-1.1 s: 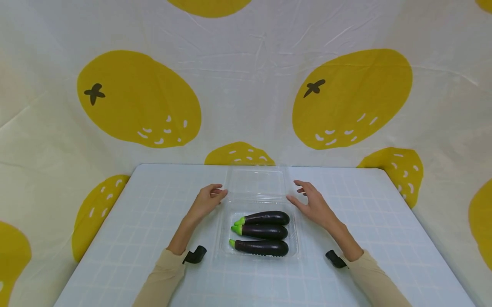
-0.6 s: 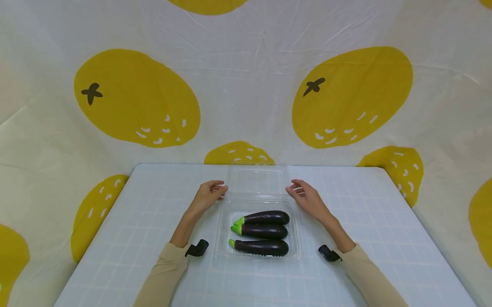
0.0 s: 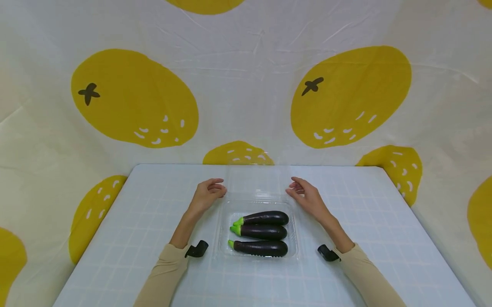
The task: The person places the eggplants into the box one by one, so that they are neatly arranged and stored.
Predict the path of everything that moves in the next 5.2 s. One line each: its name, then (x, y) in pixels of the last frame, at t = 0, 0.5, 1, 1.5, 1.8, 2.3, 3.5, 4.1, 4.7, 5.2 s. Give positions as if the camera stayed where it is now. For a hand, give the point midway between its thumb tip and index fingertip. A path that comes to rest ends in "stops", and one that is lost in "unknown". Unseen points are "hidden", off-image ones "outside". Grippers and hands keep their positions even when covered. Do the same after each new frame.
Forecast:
clear plastic clamshell box lid: (257, 176) (257, 169) (258, 169) (259, 172) (259, 175) (260, 187) (259, 223) stops
left hand: (222, 187) (221, 186) (222, 187) (221, 187) (222, 189) (220, 194) (220, 208) (218, 223) (216, 252) (216, 259)
right hand: (290, 186) (291, 183) (294, 185) (296, 188) (297, 191) (299, 200) (299, 216) (300, 228) (303, 257) (303, 262)

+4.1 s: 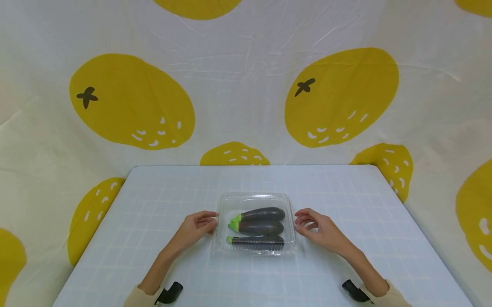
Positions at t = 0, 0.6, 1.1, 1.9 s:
left hand: (215, 221) (213, 250) (214, 256) (212, 255)
right hand: (295, 225) (299, 253) (299, 258) (299, 258)

